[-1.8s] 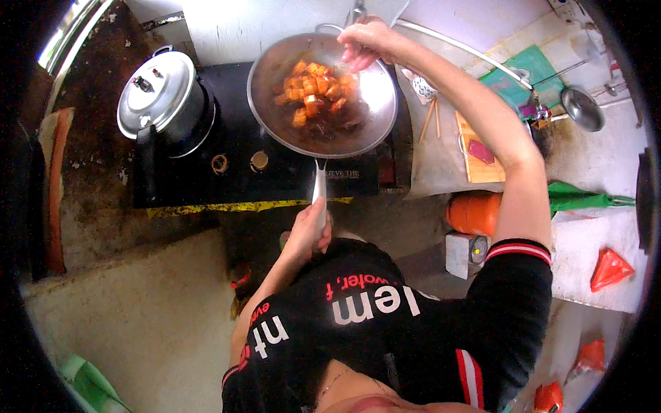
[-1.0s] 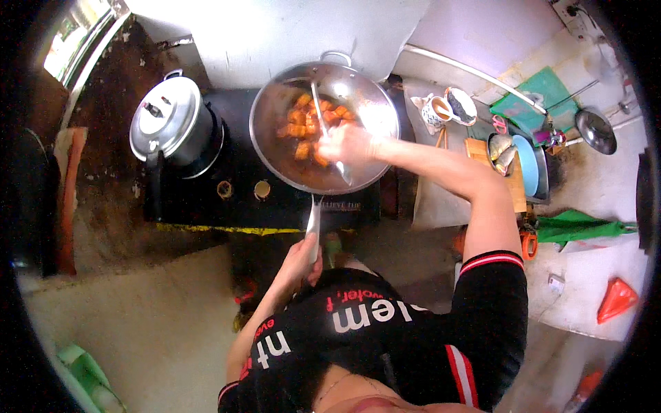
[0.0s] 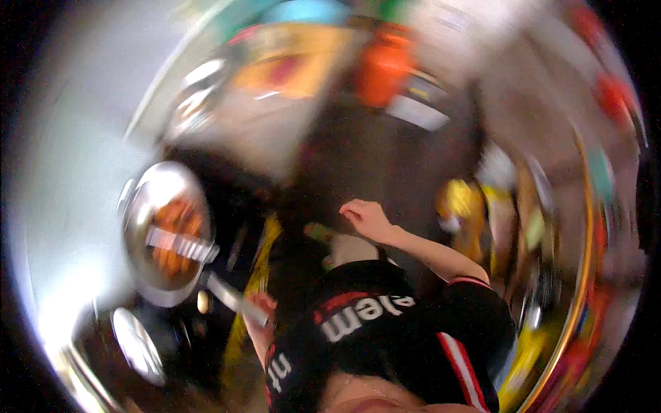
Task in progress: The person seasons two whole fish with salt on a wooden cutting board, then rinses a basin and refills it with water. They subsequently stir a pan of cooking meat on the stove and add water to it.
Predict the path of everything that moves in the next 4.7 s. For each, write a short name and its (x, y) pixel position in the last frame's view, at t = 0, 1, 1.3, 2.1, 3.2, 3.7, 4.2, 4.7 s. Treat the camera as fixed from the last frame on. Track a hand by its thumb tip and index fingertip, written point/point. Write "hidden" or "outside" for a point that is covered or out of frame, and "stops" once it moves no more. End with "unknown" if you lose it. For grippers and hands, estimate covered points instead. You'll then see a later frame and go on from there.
stainless steel bowl: hidden (521, 293) (537, 246) (298, 17) (256, 24) (257, 25) (262, 47) (177, 206)
left hand: (244, 297)/(256, 293) (415, 190)/(414, 194) (438, 173)/(434, 178) (301, 26)/(317, 21) (261, 32)/(256, 34) (262, 36)/(255, 40) (268, 56)/(253, 63) (271, 256)/(260, 264)
right hand: (348, 215)/(343, 211) (542, 290)/(544, 294) (541, 260)/(542, 260) outside outside outside (273, 31)/(261, 32) (180, 165)/(165, 177)

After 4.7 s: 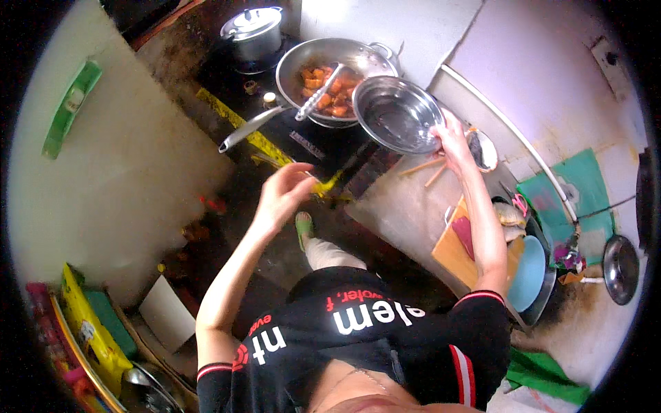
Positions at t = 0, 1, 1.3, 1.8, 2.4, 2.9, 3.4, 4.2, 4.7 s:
stainless steel bowl: (399, 115) (400, 59) (420, 94) (394, 112) (401, 95) (326, 72) (335, 48) (384, 47) (225, 89)
left hand: (312, 181)/(311, 168) (270, 139)/(274, 145) (262, 138)/(264, 141) (258, 137)/(259, 139) (261, 141)/(260, 144) (262, 142)/(265, 145) (261, 144)/(265, 148) (258, 123)/(264, 107) (207, 106)/(216, 108)
right hand: (434, 132)/(429, 114) (421, 61)/(426, 61) (442, 103)/(447, 98) (427, 111)/(431, 92) (427, 90)/(434, 77) (352, 59)/(347, 44) (355, 36)/(359, 29) (408, 52)/(427, 35) (299, 125)/(301, 104)

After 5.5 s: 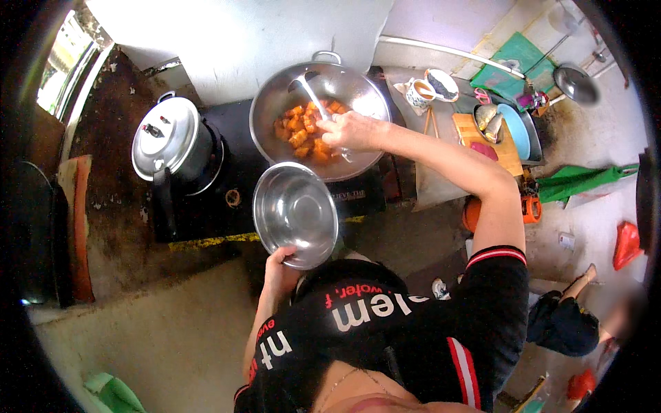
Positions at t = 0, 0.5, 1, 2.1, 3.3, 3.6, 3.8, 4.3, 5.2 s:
metal spatula: (322, 112) (342, 116) (338, 121) (339, 102) (343, 104) (354, 106) (338, 117) (314, 93) (273, 97)
stainless steel bowl: (295, 215) (293, 217) (293, 218) (295, 214) (297, 217) (290, 226) (292, 228) (281, 236) (282, 234)
left hand: (292, 248)/(302, 237) (294, 252)/(300, 242) (294, 253)/(300, 241) (295, 251)/(299, 238) (296, 253)/(301, 243) (291, 261)/(295, 251) (291, 265)/(295, 254) stops
right hand: (335, 140)/(336, 135) (347, 145)/(352, 141) (340, 148)/(342, 146) (305, 98)/(309, 98) (310, 77)/(314, 80) (322, 80)/(344, 91) (320, 80)/(332, 99) (298, 60)/(304, 72) (239, 76)/(251, 82)

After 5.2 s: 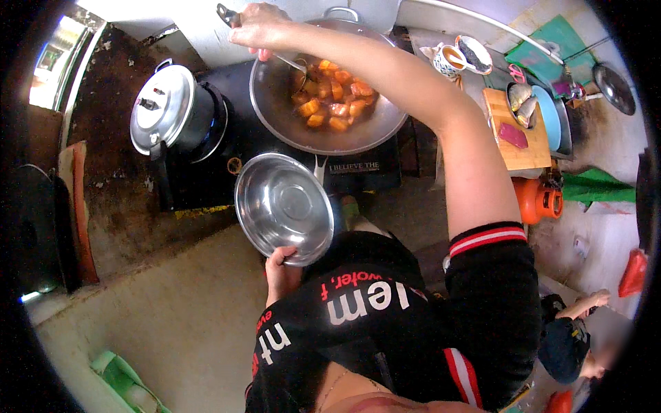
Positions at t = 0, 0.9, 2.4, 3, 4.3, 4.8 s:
metal spatula: (277, 57) (388, 84) (348, 51) (311, 49) (404, 143) (371, 126)
stainless steel bowl: (284, 209) (278, 212) (277, 215) (269, 215) (267, 208) (228, 155)
left hand: (289, 247)/(295, 231) (284, 253)/(291, 238) (284, 252)/(289, 243) (281, 255)/(282, 245) (274, 246)/(278, 238) (227, 201)/(235, 183)
right hand: (228, 40)/(244, 44) (349, 12)/(373, 41) (348, 77)/(349, 64) (310, 57)/(317, 55) (431, 183)/(436, 179) (400, 172)/(395, 159)

